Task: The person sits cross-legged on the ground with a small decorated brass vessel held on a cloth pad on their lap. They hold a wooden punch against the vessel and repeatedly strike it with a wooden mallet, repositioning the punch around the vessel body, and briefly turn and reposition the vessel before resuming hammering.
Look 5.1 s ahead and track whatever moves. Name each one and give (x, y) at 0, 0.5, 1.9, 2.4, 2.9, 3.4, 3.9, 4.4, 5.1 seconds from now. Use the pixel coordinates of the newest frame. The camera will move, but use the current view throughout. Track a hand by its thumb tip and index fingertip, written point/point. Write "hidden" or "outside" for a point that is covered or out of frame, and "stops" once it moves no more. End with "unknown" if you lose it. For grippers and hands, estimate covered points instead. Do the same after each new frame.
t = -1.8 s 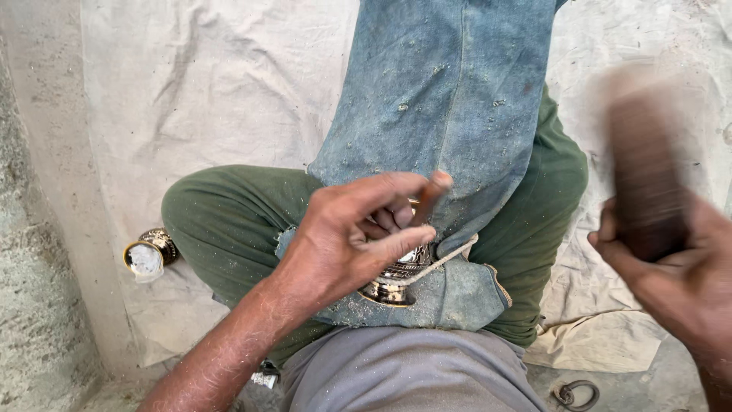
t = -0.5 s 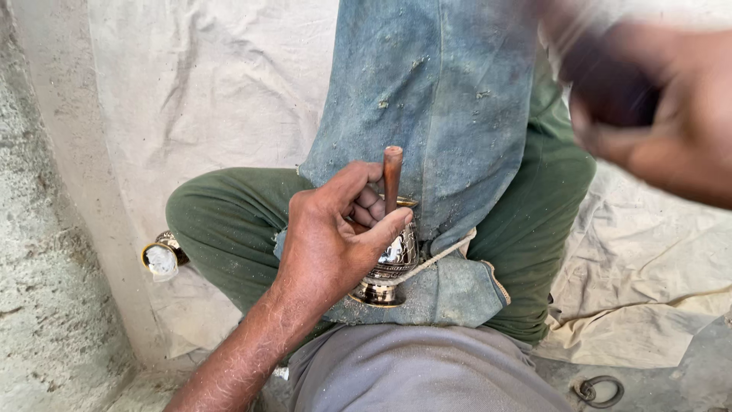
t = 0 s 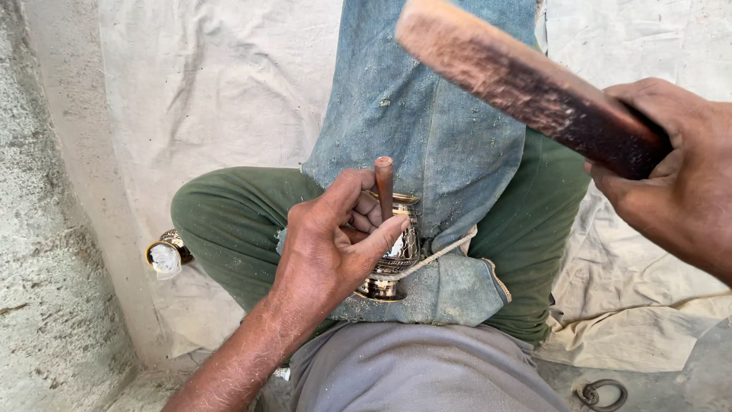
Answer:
wooden mallet: (543, 97) (526, 153) (522, 189) (567, 180) (477, 202) (544, 203) (524, 201) (516, 207) (661, 58)
slim brown punch: (384, 191) (407, 192) (375, 168) (373, 167) (379, 157) (364, 162) (382, 150) (377, 151) (391, 165)
engraved brass vessel: (391, 248) (391, 248) (391, 248) (391, 248) (407, 243) (409, 234) (415, 236) (408, 236) (392, 245)
left hand: (402, 222)/(380, 194) (412, 232)/(405, 188) (396, 207)/(387, 167) (392, 204)/(382, 166) (401, 185)/(395, 147) (383, 193)/(378, 163) (408, 174)/(398, 141) (399, 175)/(392, 139) (410, 201)/(397, 164)
right hand: (593, 165)/(596, 121) (594, 199)/(587, 158) (482, 263)/(485, 223) (511, 252)/(533, 221) (455, 266)/(451, 218) (492, 269)/(497, 226) (474, 272)/(483, 228) (469, 277)/(478, 229) (555, 185)/(575, 148)

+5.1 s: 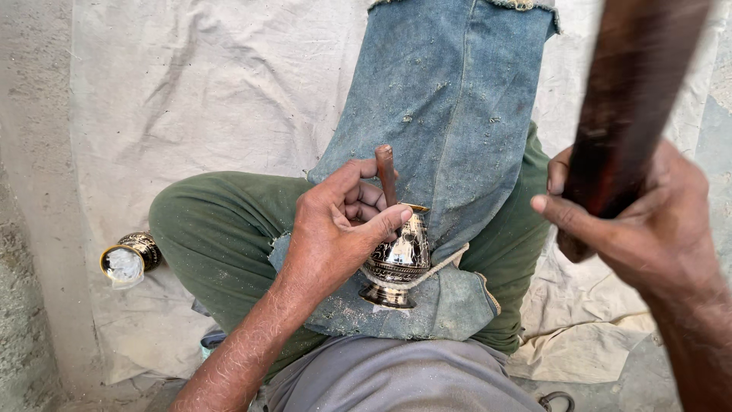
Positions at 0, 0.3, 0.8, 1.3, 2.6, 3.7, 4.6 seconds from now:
wooden mallet: (627, 109) (492, 90) (483, 97) (478, 82) (478, 128) (639, 201) (664, 358)
slim brown punch: (388, 180) (371, 181) (382, 185) (382, 183) (388, 186) (460, 217) (468, 248)
left hand: (405, 215)/(392, 180) (396, 212)/(374, 185) (401, 217)/(384, 179) (400, 217)/(386, 173) (399, 218)/(387, 176) (440, 253)/(477, 203) (438, 267)/(487, 240)
right hand: (537, 209)/(554, 177) (559, 156)/(554, 105) (564, 110)/(523, 73) (564, 126)/(539, 88) (555, 150)/(528, 117) (557, 273)/(566, 229) (611, 327)/(617, 324)

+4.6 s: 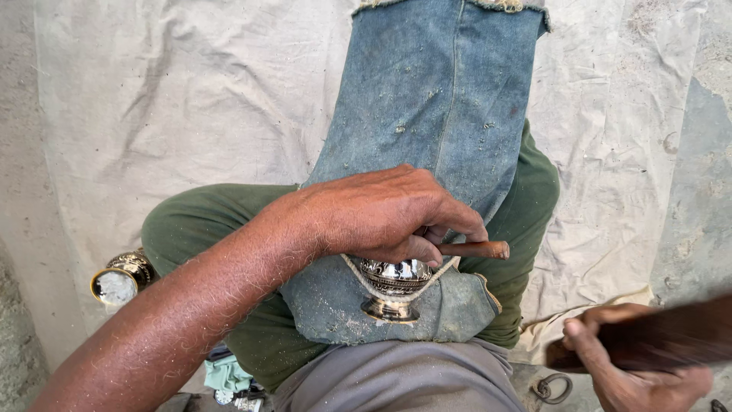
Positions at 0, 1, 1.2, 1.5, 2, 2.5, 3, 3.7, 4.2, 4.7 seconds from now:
wooden mallet: (658, 340) (484, 316) (484, 316) (484, 316) (484, 316) (488, 292) (492, 268) (645, 298) (619, 289) (637, 294)
slim brown punch: (467, 250) (352, 265) (342, 277) (395, 387) (383, 286) (337, 273) (385, 229) (476, 259) (490, 286) (491, 283)
engraved brass vessel: (393, 270) (390, 254) (391, 261) (438, 294) (406, 252) (398, 259) (402, 271) stops
white rope loop: (399, 299) (399, 299) (379, 294) (394, 360) (413, 298) (393, 282) (405, 316) stops
left hand: (438, 270)/(485, 240) (343, 282)/(349, 251) (345, 282)/(340, 256) (413, 398)/(411, 357) (397, 277)/(385, 264) (353, 267)/(350, 250) (392, 253)/(389, 224) (452, 269)/(479, 245) (490, 288)/(487, 277) (453, 264)/(533, 273)
right hand: (607, 314)/(612, 310) (428, 272)/(399, 243) (400, 250)/(353, 230) (393, 271)/(416, 213) (413, 217)/(414, 189) (421, 225)/(421, 192) (479, 302)/(507, 244) (539, 320)/(567, 291) (582, 299)/(607, 296) (605, 303)/(627, 293)

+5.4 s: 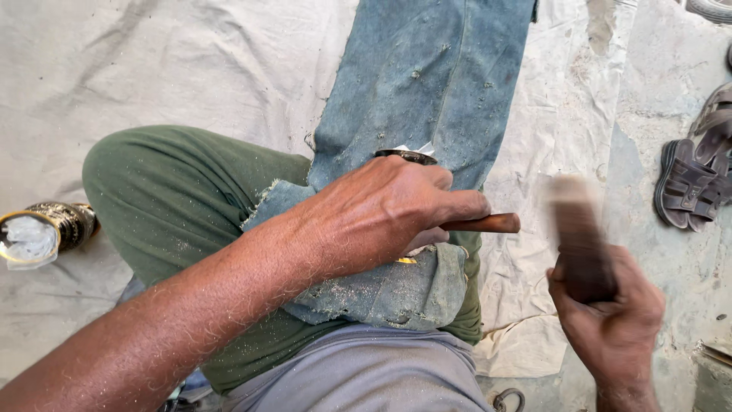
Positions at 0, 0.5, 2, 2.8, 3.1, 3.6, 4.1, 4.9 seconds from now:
wooden mallet: (580, 240) (590, 219) (695, 261) (571, 206) (619, 165) (570, 93) (615, 44) (565, 129)
slim brown punch: (475, 223) (475, 217) (475, 209) (462, 207) (404, 149) (415, 157) (407, 155) (417, 156)
left hand: (453, 231)/(477, 213) (450, 234)/(476, 206) (449, 232)/(487, 192) (452, 230)/(484, 188) (414, 187)/(409, 135) (419, 194)/(419, 130) (421, 192)/(411, 136) (424, 191)/(425, 126)
right hand: (551, 271)/(569, 256) (558, 252)/(578, 235) (611, 248)/(632, 232) (604, 249)/(615, 232) (556, 236)/(578, 211) (637, 149)/(657, 103) (649, 133)/(651, 103) (640, 145)/(643, 121)

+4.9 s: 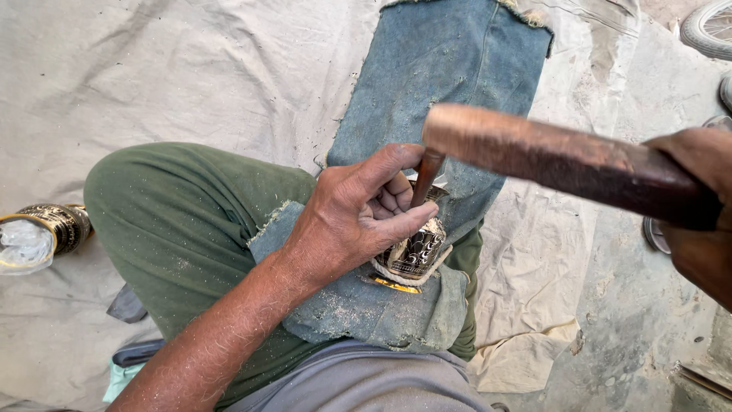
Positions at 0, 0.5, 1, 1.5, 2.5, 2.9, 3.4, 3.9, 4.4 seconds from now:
wooden mallet: (572, 164) (600, 123) (573, 162) (624, 229) (564, 236) (536, 243) (637, 282) (663, 228) (605, 218)
slim brown punch: (424, 180) (427, 180) (420, 184) (466, 206) (463, 212) (458, 209) (463, 204) stops
left hand: (429, 214)/(435, 152) (431, 215)/(435, 154) (425, 218)/(430, 162) (445, 238)/(478, 191) (443, 239)/(479, 196) (437, 236)/(474, 187) (439, 232)/(472, 180) (440, 229)/(474, 177) (442, 231)/(478, 176)
right hand: (640, 181)/(644, 157) (642, 189)/(653, 156) (626, 208)/(646, 178) (535, 290)/(557, 271) (534, 298)/(557, 283) (548, 294)/(573, 282) (566, 267)/(587, 272) (573, 270)/(591, 267) (570, 276)/(594, 277)

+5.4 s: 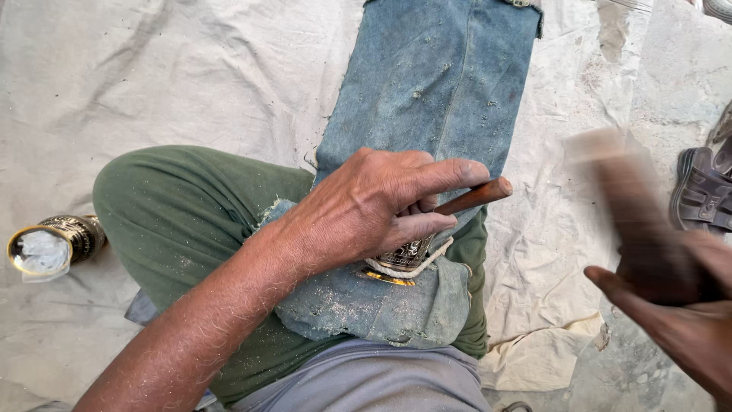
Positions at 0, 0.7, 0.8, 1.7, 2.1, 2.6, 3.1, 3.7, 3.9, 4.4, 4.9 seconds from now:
wooden mallet: (635, 223) (653, 239) (608, 262) (605, 214) (692, 191) (587, 173) (521, 163) (701, 119) (521, 153) (597, 177) (711, 261)
slim brown punch: (471, 199) (459, 216) (463, 216) (469, 220) (466, 213) (459, 207) (456, 203) (455, 200) (449, 201) (455, 199) (455, 194)
left hand: (446, 228)/(479, 169) (441, 245)/(469, 196) (443, 241)/(473, 198) (447, 237)/(471, 208) (446, 241)/(473, 198) (443, 239)/(472, 189) (438, 235)/(463, 180) (439, 233)/(462, 179) (435, 232)/(460, 181) (439, 231)/(465, 171) (440, 229)/(456, 169)
right hand: (598, 273)/(622, 261) (573, 318)/(594, 270) (521, 323)/(537, 276) (582, 264)/(597, 244) (578, 252)/(605, 232) (579, 235)/(595, 210) (574, 223)/(583, 195) (562, 200)/(589, 170) (561, 221)/(575, 183) (630, 226)/(635, 196) (675, 229)/(705, 212)

